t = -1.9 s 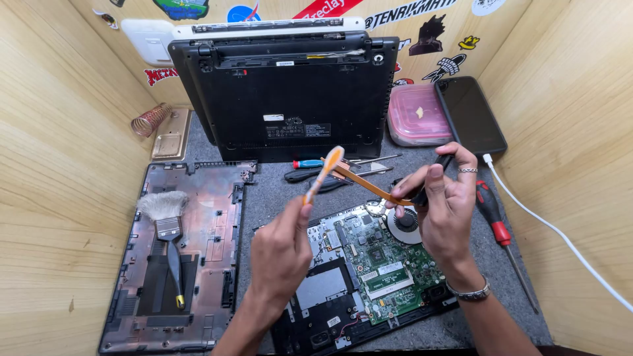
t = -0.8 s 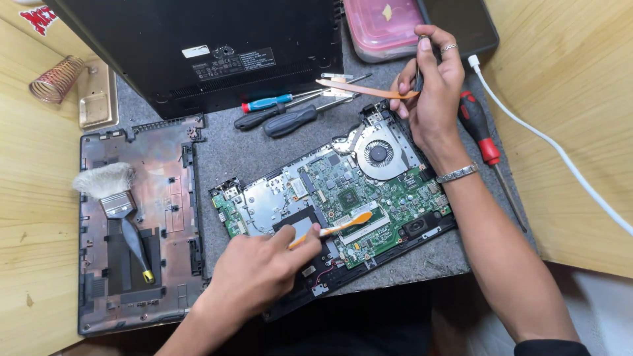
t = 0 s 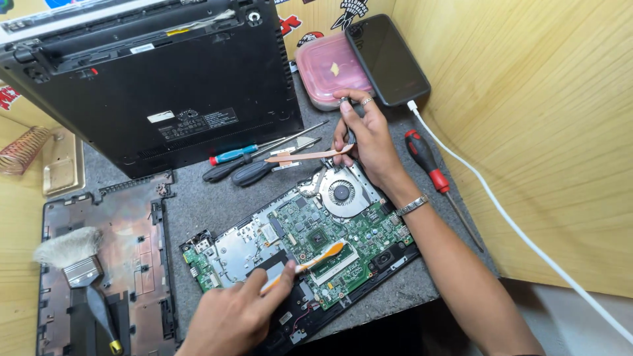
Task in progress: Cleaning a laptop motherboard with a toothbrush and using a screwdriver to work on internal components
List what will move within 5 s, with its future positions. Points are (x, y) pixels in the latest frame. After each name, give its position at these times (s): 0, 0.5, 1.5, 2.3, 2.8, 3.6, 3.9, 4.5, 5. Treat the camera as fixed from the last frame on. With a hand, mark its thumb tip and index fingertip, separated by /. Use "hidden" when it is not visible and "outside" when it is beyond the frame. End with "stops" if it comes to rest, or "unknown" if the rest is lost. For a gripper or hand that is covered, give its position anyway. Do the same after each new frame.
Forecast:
orange and white toothbrush: (295, 270) (302, 279) (280, 269) (255, 259) (248, 258) (216, 265) (226, 266) (245, 278) (235, 274)
left hand: (267, 296)/(291, 264) (292, 304)/(303, 272) (258, 291)/(276, 266) (234, 283)/(252, 258) (228, 286)/(251, 260) (207, 291)/(210, 260) (214, 280)/(220, 270) (220, 308)/(235, 284) (219, 296)/(230, 279)
right hand: (342, 105)/(334, 96) (341, 107)/(333, 99) (338, 108)/(332, 99) (334, 109)/(331, 102) (339, 111)/(333, 101) (332, 112)/(328, 106) (338, 113)/(333, 102) (332, 115)/(328, 108) (331, 115)/(328, 108)

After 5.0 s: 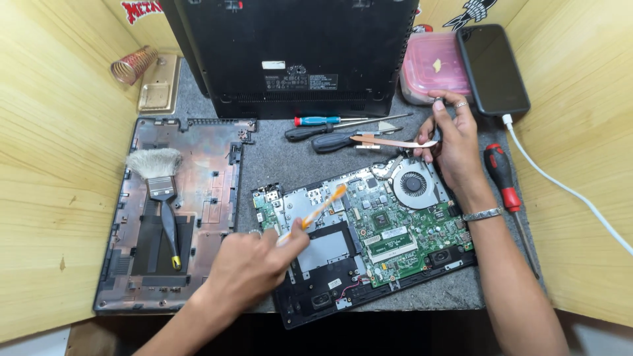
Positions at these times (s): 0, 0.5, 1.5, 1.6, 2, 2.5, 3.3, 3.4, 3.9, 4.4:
orange and white toothbrush: (303, 224) (299, 225) (311, 236) (313, 237) (315, 236) (330, 257) (320, 265) (333, 288) (344, 290) (321, 273)
copper heat pipe heatsink: (404, 144) (407, 143) (417, 156) (418, 157) (414, 164) stops
left hand: (284, 240)/(298, 228) (288, 239)/(291, 224) (306, 247)/(303, 234) (307, 249)/(304, 237) (311, 250)/(302, 236) (314, 271)/(317, 263) (302, 270)/(305, 268) (317, 297)/(322, 290) (324, 294)/(335, 288) (311, 285)/(309, 273)
right hand: (435, 102)/(431, 95) (441, 101)/(435, 95) (442, 107)/(427, 93) (445, 107)/(429, 91) (432, 111)/(416, 101) stops

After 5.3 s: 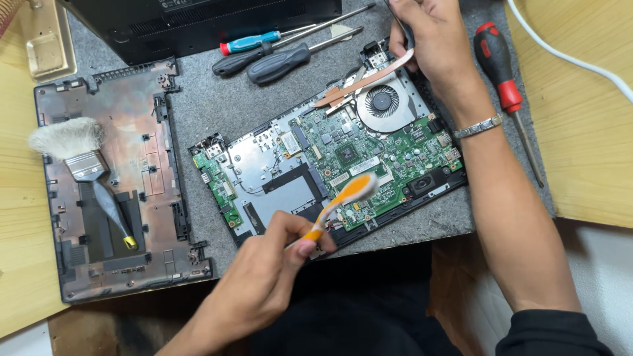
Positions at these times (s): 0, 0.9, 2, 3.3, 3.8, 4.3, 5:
orange and white toothbrush: (314, 234) (311, 209) (344, 255) (332, 187) (335, 159) (366, 145) (363, 179)
left hand: (309, 244)/(316, 242) (303, 221)/(307, 236) (336, 268)/(348, 229) (300, 194)/(320, 189) (315, 171)/(326, 163) (333, 155)/(353, 148) (353, 196)/(356, 181)
right hand: outside/(399, 32) (395, 16)/(406, 53) (392, 14)/(404, 51) outside outside stops

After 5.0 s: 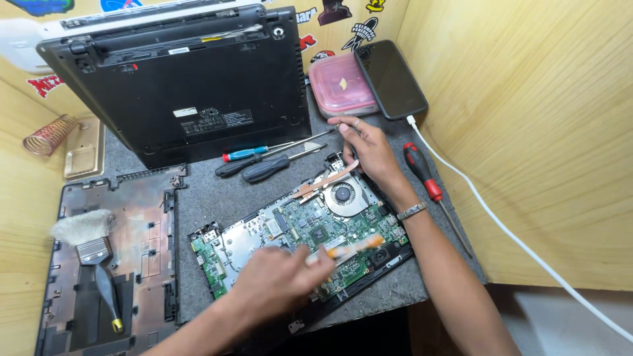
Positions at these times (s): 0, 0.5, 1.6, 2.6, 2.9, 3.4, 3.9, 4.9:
orange and white toothbrush: (331, 253) (307, 271) (266, 242) (243, 285) (241, 287) (232, 310) (184, 305) (232, 351)
left hand: (325, 269)/(326, 255) (299, 289)/(302, 273) (243, 259)/(258, 246) (239, 303)/(241, 291) (237, 302)/(240, 291) (235, 330)/(228, 313) (189, 313)/(189, 298) (237, 329)/(226, 348)

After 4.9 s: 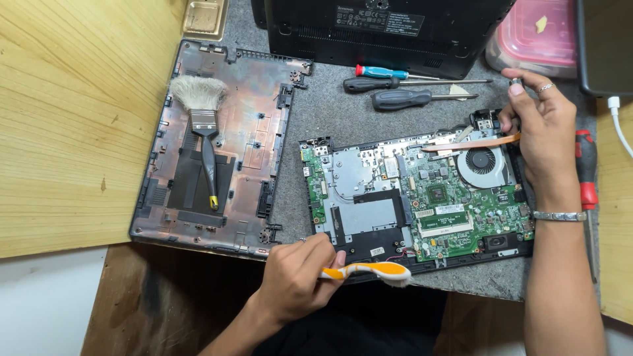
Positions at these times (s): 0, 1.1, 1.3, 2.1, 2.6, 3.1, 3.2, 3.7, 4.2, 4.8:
orange and white toothbrush: (333, 274) (341, 229) (351, 228) (403, 217) (414, 206) (398, 223) (388, 213) (398, 198) (389, 172) (393, 171)
copper heat pipe heatsink: (485, 143) (471, 146) (471, 148) (474, 140) (476, 142) (483, 142) (489, 139) (497, 131) (503, 127) (499, 131)
left hand: (344, 256)/(325, 268) (319, 248)/(338, 230) (331, 245)/(348, 228) (379, 249)/(396, 211) (390, 233)/(407, 202) (368, 248)/(396, 221) (362, 235)/(384, 210) (374, 217)/(393, 197) (365, 184)/(386, 169) (378, 188)/(386, 164)
right hand: (510, 85)/(505, 72) (509, 89)/(499, 76) (513, 91)/(500, 76) (518, 84)/(505, 70) (519, 84)/(507, 70) (528, 83)/(514, 69) (535, 82)/(524, 66) (551, 79)/(535, 61) stops

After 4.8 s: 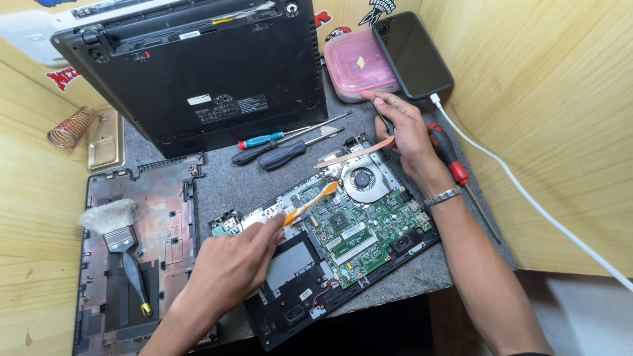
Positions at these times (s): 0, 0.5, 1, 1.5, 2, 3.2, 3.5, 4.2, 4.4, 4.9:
orange and white toothbrush: (288, 220) (311, 242) (321, 254) (319, 255) (298, 234) (342, 289) (364, 259) (318, 187) (315, 192) (314, 196)
copper heat pipe heatsink: (366, 151) (364, 153) (364, 152) (364, 153) (363, 154) (396, 164) (399, 165) (368, 192) (367, 197) (363, 205)
left hand: (278, 240)/(281, 216) (287, 267)/(304, 243) (296, 276)/(317, 254) (296, 279)/(312, 259) (276, 260)/(294, 233) (329, 233)/(325, 242) (360, 220)/(347, 229) (324, 191)/(321, 190) (322, 191)/(319, 194) (326, 185)/(303, 197)
right hand: (376, 102)/(361, 94) (375, 103)/(358, 95) (376, 101)/(361, 94) (377, 101)/(361, 95) (376, 101)/(361, 95) (389, 108)/(372, 103) (391, 107)/(375, 103) (363, 142)/(358, 137) (363, 148)/(364, 139) (370, 167)/(363, 142)

